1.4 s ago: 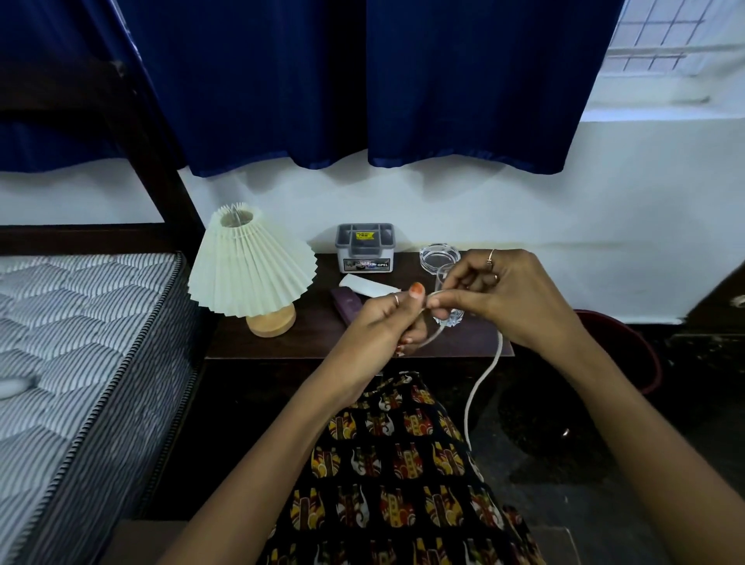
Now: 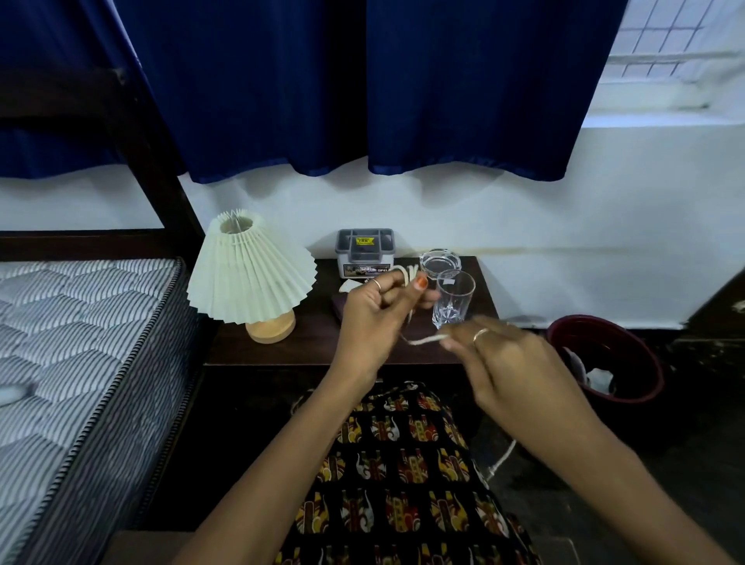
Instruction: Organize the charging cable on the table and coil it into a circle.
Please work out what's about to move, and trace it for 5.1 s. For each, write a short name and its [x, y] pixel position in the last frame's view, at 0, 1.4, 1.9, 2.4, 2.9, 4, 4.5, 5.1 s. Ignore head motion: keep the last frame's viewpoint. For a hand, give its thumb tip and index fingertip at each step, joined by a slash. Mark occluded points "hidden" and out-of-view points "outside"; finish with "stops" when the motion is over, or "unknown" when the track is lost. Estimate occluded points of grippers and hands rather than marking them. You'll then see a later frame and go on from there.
white charging cable: [412, 305] [411, 303] [420, 311] [421, 325] [412, 325] [413, 337] stops
left hand: [421, 282]/[429, 281] [403, 273]/[424, 266] [425, 315]/[442, 309] [404, 296]/[441, 331] [395, 291]/[430, 307] [388, 306]/[409, 328] [388, 303]/[399, 334] [390, 304]/[413, 322]
right hand: [448, 337]/[436, 335] [417, 398]/[399, 376] [414, 353]/[415, 346] [435, 299]/[432, 297] [444, 314]/[432, 315] [411, 353]/[404, 337] [416, 347]/[408, 325] [414, 346]/[408, 327]

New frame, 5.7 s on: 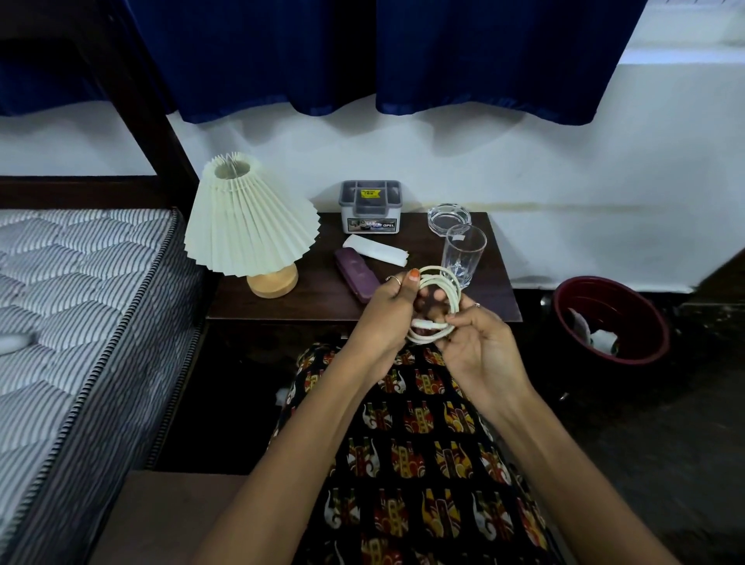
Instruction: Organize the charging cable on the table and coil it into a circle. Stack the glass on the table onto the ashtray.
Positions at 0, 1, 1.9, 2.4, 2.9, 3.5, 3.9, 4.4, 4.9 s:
white charging cable: [433, 304] [404, 304] [425, 308] [481, 299] [488, 291] [484, 291] stops
left hand: [416, 272]/[438, 283] [378, 275]/[394, 293] [394, 286]/[415, 297] [454, 288]/[463, 291] [467, 286]/[473, 294] [477, 293]/[467, 288] [474, 291]/[464, 288] [466, 295]/[455, 291] [430, 308]/[418, 287]
right hand: [442, 318]/[428, 292] [405, 339]/[421, 300] [426, 334]/[419, 319] [493, 305]/[489, 301] [500, 287]/[494, 287] [494, 282]/[492, 283] [493, 286]/[496, 281] [520, 263]/[515, 260] [439, 262]/[452, 221]

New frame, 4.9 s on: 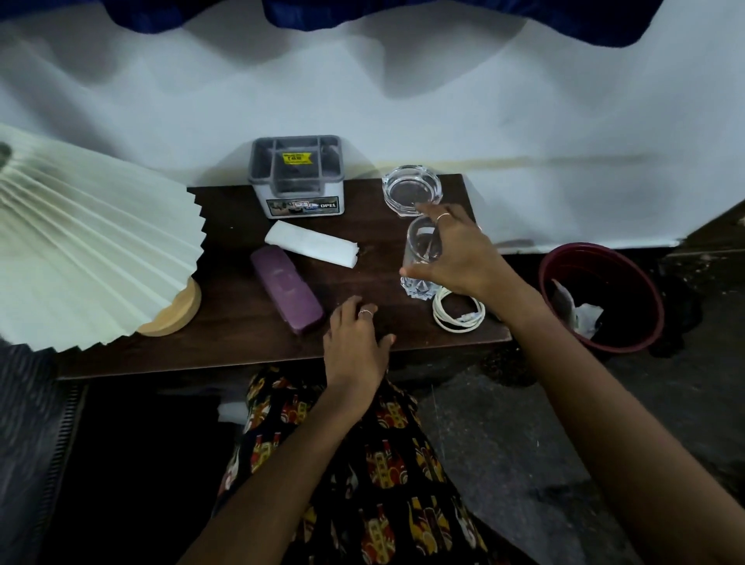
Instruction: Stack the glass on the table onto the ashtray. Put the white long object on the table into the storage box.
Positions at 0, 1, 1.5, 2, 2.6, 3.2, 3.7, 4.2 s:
clear drinking glass: [423, 256] [413, 164] stops
long white folded paper: [312, 243] [312, 243] [312, 243] [303, 243] [303, 236] [309, 272] [318, 301] [323, 229]
left hand: [390, 333]/[373, 301] [382, 333]/[365, 292] [383, 334]/[365, 293] [368, 341]/[365, 314] [323, 331]/[330, 324] [293, 308]/[247, 280] [271, 306]/[266, 298] [286, 304]/[288, 308]
right hand: [400, 275]/[417, 206] [391, 166]/[406, 122] [382, 161]/[411, 122] [323, 263]/[318, 239] [332, 264]/[312, 232] [333, 264]/[313, 262] [334, 285]/[323, 267] [328, 220]/[345, 201]

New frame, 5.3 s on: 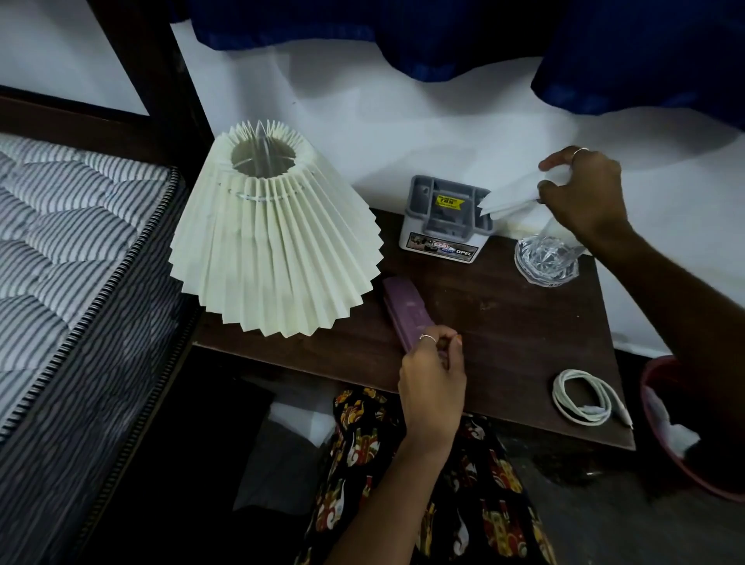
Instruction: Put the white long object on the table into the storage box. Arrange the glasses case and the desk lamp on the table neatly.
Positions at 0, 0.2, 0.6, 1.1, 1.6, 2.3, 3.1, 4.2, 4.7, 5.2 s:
long white folded paper: [523, 195] [518, 192] [497, 187] [494, 199] stops
purple glasses case: [410, 316] [410, 316] [410, 316] [410, 316] [410, 316] [410, 318] [476, 288] stops
desk lamp with pleated shade: [276, 235] [276, 235] [276, 235] [276, 235] [276, 235] [276, 235] [276, 235] [276, 235] [290, 224] [316, 178]
left hand: [455, 337]/[458, 334] [457, 335]/[460, 331] [457, 332]/[458, 328] [460, 329]/[461, 325] [448, 323]/[451, 320] [372, 337]/[372, 331] [464, 310]/[433, 267] [280, 357]/[248, 314] [279, 320]/[266, 313] [310, 271]/[288, 275]
right hand: [548, 184]/[544, 167] [538, 178]/[533, 167] [510, 173]/[503, 163] [510, 192]/[499, 180] [485, 188]/[498, 171] [410, 365]/[415, 312] [513, 282]/[509, 280] [343, 362]/[343, 321] [315, 318]/[331, 329] [337, 270]/[348, 275]

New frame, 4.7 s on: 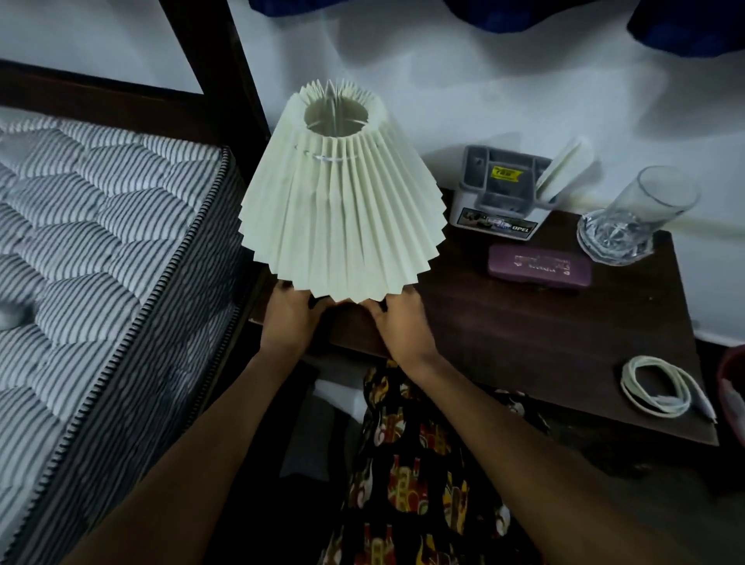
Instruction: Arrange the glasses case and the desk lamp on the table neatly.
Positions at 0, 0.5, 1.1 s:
desk lamp with pleated shade: [342, 202] [367, 153] [371, 136]
left hand: [329, 300]/[315, 292] [358, 251]/[335, 255] [358, 237]/[337, 244]
right hand: [365, 298]/[381, 310] [386, 249]/[397, 254] [386, 234]/[393, 235]

